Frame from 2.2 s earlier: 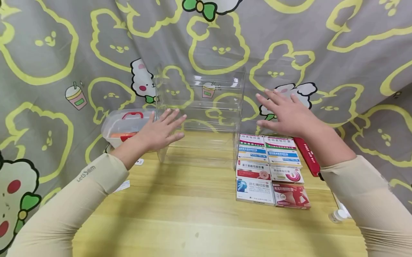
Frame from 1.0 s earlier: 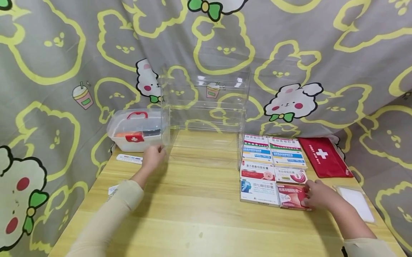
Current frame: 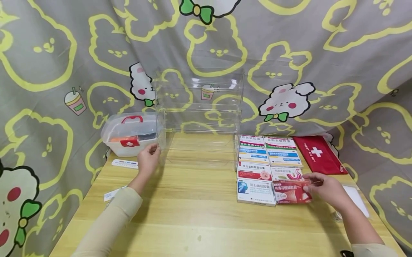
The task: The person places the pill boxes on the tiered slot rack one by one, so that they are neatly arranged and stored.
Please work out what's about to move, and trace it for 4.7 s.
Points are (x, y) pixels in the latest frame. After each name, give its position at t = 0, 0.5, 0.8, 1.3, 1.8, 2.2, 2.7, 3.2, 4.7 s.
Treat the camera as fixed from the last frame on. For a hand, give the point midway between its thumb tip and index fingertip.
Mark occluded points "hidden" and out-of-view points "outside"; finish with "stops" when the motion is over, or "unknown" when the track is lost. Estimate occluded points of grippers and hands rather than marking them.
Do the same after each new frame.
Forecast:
red pill box: (292, 192) (287, 163) (275, 137) (237, 91) (197, 68) (186, 74) (175, 75) stops
right hand: (305, 183) (306, 161) (292, 133) (253, 86) (212, 61) (198, 65) (191, 68) (191, 72) (263, 175)

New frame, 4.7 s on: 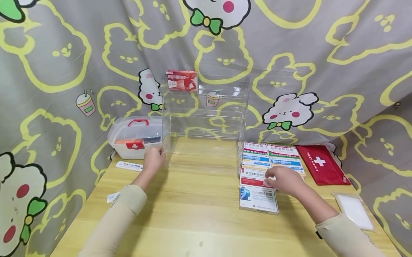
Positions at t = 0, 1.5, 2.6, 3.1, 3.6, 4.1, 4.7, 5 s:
white pill box with blue head picture: (258, 198) (259, 203) (249, 176) (250, 123) (241, 77) (224, 67) (222, 80) (223, 81)
right hand: (267, 181) (267, 199) (266, 175) (271, 122) (261, 75) (242, 61) (237, 69) (238, 70)

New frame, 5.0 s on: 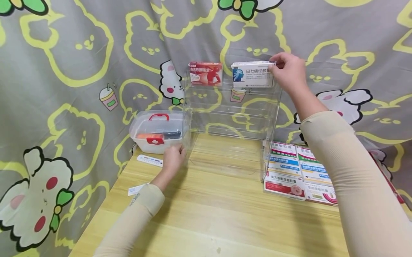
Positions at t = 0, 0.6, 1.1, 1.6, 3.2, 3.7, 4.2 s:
white pill box with pink swirl: (321, 195) (321, 195) (321, 195) (321, 195) hidden (327, 198) (329, 202)
right hand: (272, 61) (275, 66) (283, 66) (317, 88) unknown

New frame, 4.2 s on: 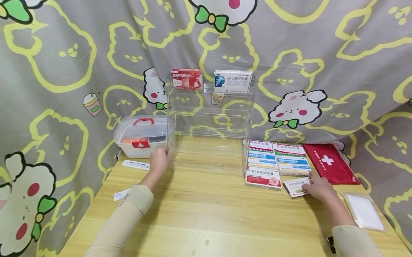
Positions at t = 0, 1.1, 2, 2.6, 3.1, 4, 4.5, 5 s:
white pill box with pink swirl: (299, 187) (299, 194) (304, 150) (262, 112) (224, 92) (187, 103) stops
right hand: (310, 180) (311, 195) (324, 152) (282, 110) (241, 89) (199, 96) stops

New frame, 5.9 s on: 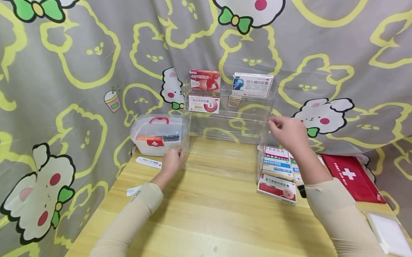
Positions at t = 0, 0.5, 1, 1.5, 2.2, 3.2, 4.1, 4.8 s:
white pill box with red stripe: (277, 188) (278, 187) (278, 191) (277, 198) (287, 169) (248, 92) (248, 95) (249, 102)
right hand: (270, 121) (286, 181) (291, 194) (290, 202) (309, 169) (268, 88) (266, 90) (266, 97)

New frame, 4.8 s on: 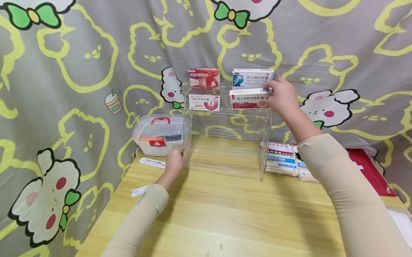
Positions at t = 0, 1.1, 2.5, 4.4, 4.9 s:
white, blue and yellow pill box: (306, 172) (306, 172) (316, 170) hidden (332, 162)
right hand: (266, 93) (269, 90) (319, 175) unknown

